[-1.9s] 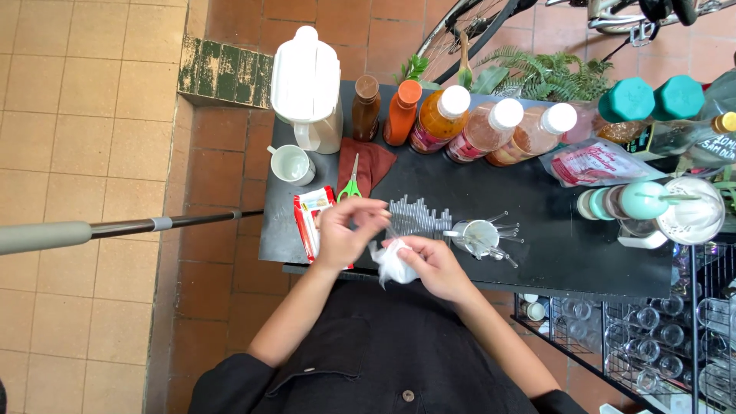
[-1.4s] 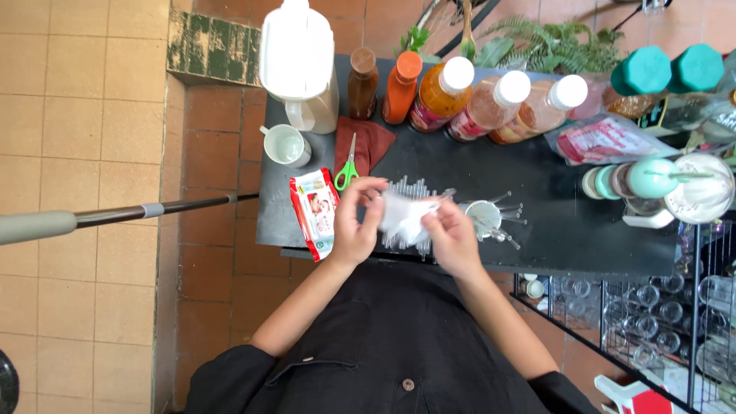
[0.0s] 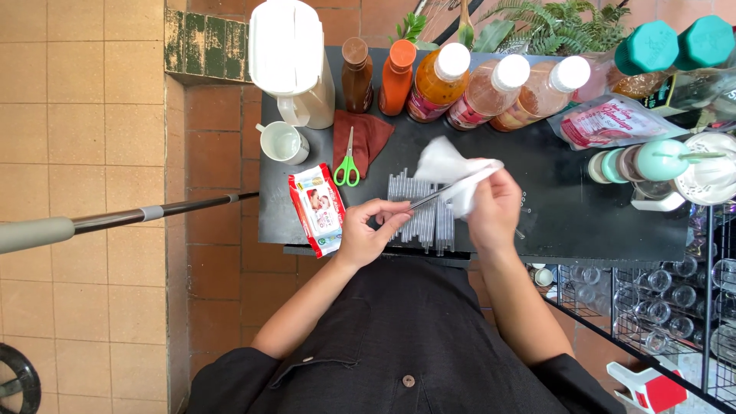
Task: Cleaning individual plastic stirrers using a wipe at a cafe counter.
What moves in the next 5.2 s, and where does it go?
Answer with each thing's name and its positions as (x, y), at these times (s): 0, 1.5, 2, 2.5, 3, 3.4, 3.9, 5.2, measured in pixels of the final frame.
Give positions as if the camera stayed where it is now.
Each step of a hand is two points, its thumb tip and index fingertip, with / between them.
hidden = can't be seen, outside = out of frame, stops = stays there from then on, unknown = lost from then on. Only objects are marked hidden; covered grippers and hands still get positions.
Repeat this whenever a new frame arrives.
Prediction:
white wet wipe: (454, 175) (377, 241) (364, 245) (336, 237) (356, 230) (428, 239) (501, 263) (566, 215)
clear plastic stirrer: (443, 190) (369, 214) (343, 208) (330, 210) (363, 215) (369, 203) (402, 186) hidden
left hand: (406, 216)/(408, 204) (360, 200)/(365, 182) (313, 183)/(315, 169) (311, 192)/(315, 179) (353, 212)/(358, 201) (373, 176)/(379, 167) (403, 176)/(402, 157) (509, 188)/(513, 186)
right hand: (470, 177)/(458, 169) (380, 232)/(370, 220) (363, 234)/(355, 228) (336, 222)/(331, 223) (359, 223)/(351, 218) (437, 234)/(422, 233) (519, 246)/(498, 246) (580, 213)/(571, 212)

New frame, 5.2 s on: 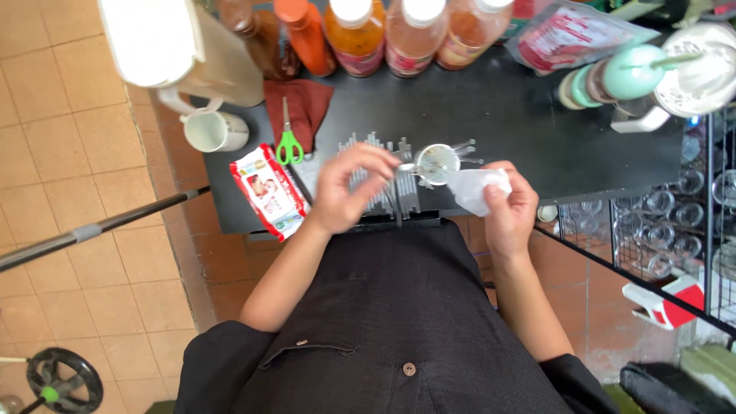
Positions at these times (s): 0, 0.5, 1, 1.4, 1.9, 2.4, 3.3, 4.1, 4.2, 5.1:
white wet wipe: (476, 189) (344, 219) (306, 248) (303, 240) (288, 237) (307, 231) (318, 251) (325, 238) stops
clear plastic stirrer: (396, 198) (318, 230) (269, 256) (256, 247) (274, 213) (287, 202) (295, 223) (325, 209) (309, 213) (298, 206)
left hand: (384, 181)/(387, 179) (309, 215)/(315, 211) (252, 227)/(276, 226) (264, 217)/(278, 213) (287, 202)/(295, 191) (262, 198)/(271, 186) (274, 217)/(275, 207) (315, 215)/(312, 202) (287, 205)/(291, 201) (265, 193)/(263, 183)
right hand: (490, 185)/(483, 184) (348, 245)/(364, 226) (331, 243)/(339, 249) (332, 250)/(322, 230) (278, 241)/(290, 233) (308, 219)/(297, 223) (319, 237)/(303, 236) (326, 221)/(315, 216) (321, 222)/(308, 216) (325, 224)/(314, 225)

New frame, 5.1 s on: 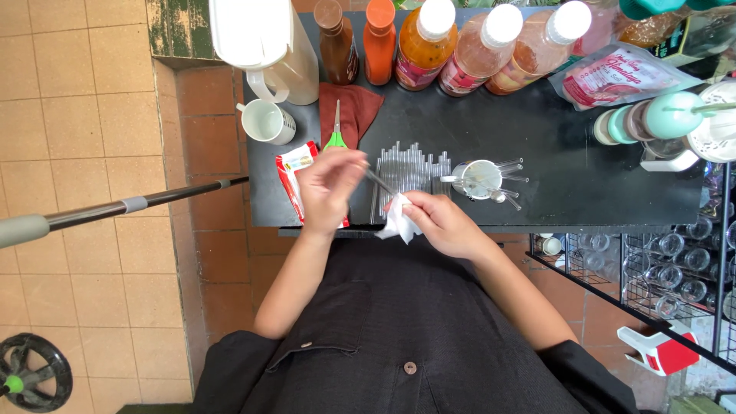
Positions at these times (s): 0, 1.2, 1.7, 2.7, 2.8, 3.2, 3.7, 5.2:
white wet wipe: (399, 220) (430, 182) (455, 169) (486, 158) (473, 162) (420, 192) (383, 234) (340, 240)
clear plastic stirrer: (385, 186) (455, 164) (453, 171) (453, 179) (453, 181) (447, 162) (380, 197) (341, 211)
left hand: (361, 167)/(362, 158) (417, 198)/(416, 187) (412, 199)/(410, 188) (417, 203)/(421, 192) (420, 206)/(423, 194) (396, 191)/(394, 187) (355, 182)/(359, 172) (288, 193)/(294, 190)
right hand: (404, 209)/(389, 209) (441, 175)/(432, 165) (463, 162)/(457, 155) (505, 145)/(492, 142) (496, 149)/(481, 145) (429, 182)/(416, 178) (386, 216)/(371, 208) (334, 220)/(322, 232)

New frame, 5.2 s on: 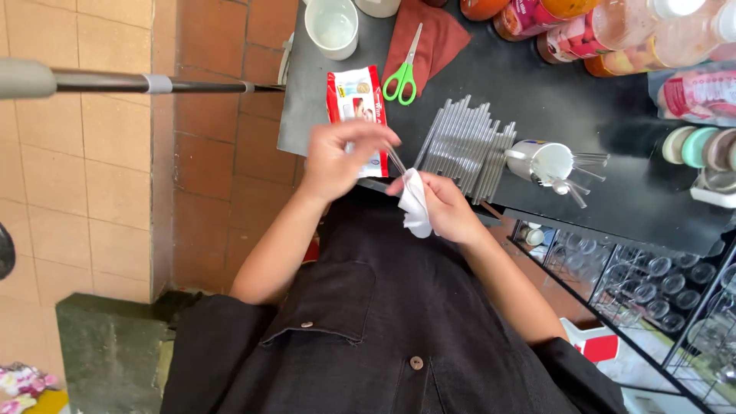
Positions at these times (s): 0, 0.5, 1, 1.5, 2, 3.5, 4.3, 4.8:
white wet wipe: (414, 204) (434, 205) (520, 212) (575, 229) (677, 244) (438, 194) (442, 195) (471, 191)
clear plastic stirrer: (398, 164) (419, 166) (403, 144) (435, 125) (440, 116) stops
clear plastic stirrer: hidden hidden hidden hidden hidden (450, 163) (424, 149) (448, 143)
left hand: (382, 140)/(390, 138) (424, 157)/(424, 151) (432, 153)/(428, 151) (445, 158)/(447, 152) (616, 185)/(623, 164) (448, 159)/(452, 150) (412, 124)/(412, 115) (428, 118)/(427, 110)
right hand: (413, 181)/(393, 190) (434, 185)/(415, 184) (539, 194)/(510, 184) (598, 215)/(565, 206) (714, 239)/(691, 220) (441, 173)/(423, 175) (444, 177)/(424, 185) (471, 178)/(454, 182)

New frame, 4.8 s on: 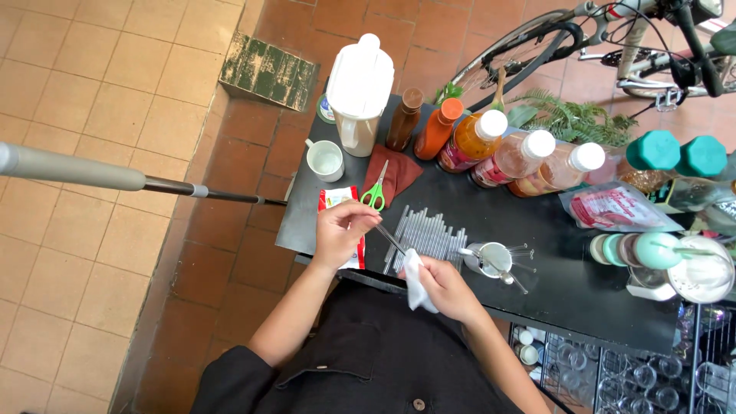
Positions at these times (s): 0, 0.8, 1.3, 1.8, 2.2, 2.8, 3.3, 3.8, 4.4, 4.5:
white wet wipe: (416, 282) (413, 271) (418, 265) (435, 270) (431, 276) (437, 275) (435, 283) (419, 267) (401, 265) (405, 267)
clear plastic stirrer: (393, 240) (420, 241) (413, 236) (419, 236) (421, 237) (421, 241) (421, 244) (407, 235) (381, 226) (380, 226)
left hand: (375, 219)/(375, 214) (413, 236)/(415, 231) (405, 229)/(406, 222) (405, 216)/(406, 213) (411, 219)/(409, 211) (409, 222)/(406, 215) (409, 223)/(407, 216) (394, 213)/(393, 211) (370, 204)/(371, 201) (364, 198)/(361, 193)
right hand: (415, 270)/(403, 274) (420, 257)/(405, 247) (424, 250)/(407, 252) (432, 253)/(416, 260) (431, 259)/(416, 259) (439, 261)/(420, 262) (436, 264)/(420, 271) (419, 252)/(403, 254) (399, 249)/(382, 255) (399, 251)/(383, 258)

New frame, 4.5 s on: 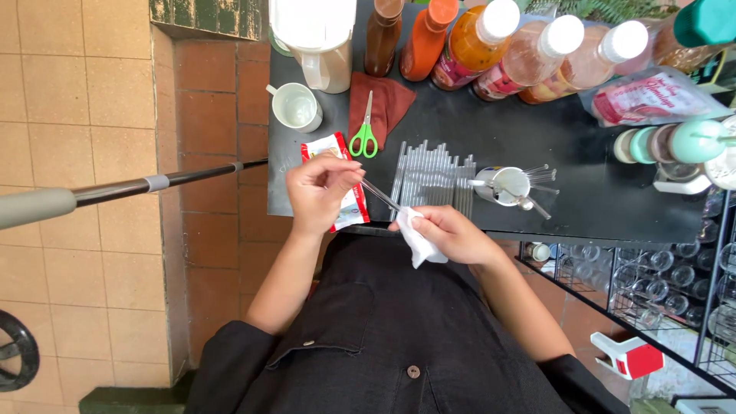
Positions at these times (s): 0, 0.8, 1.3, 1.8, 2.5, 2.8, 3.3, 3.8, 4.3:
white wet wipe: (420, 238) (419, 235) (452, 204) (520, 184) (509, 165) (457, 193) (402, 228) (388, 231) (383, 240)
clear plastic stirrer: (385, 199) (422, 204) (411, 162) (490, 199) (482, 194) (486, 162) (395, 189) (379, 192) (381, 205)
left hand: (360, 173)/(356, 166) (413, 204)/(413, 195) (343, 164)/(344, 164) (458, 219)/(452, 211) (458, 220)/(452, 215) (431, 208)/(430, 203) (376, 167)/(382, 149) (370, 171)/(371, 166) (380, 192)/(375, 183)
right hand: (411, 222)/(394, 230) (414, 215)/(396, 221) (472, 190)/(452, 176) (540, 175)/(536, 158) (534, 152)/(515, 145) (470, 181)/(456, 173) (410, 213)/(392, 204) (391, 213)/(377, 216) (389, 225)/(376, 223)

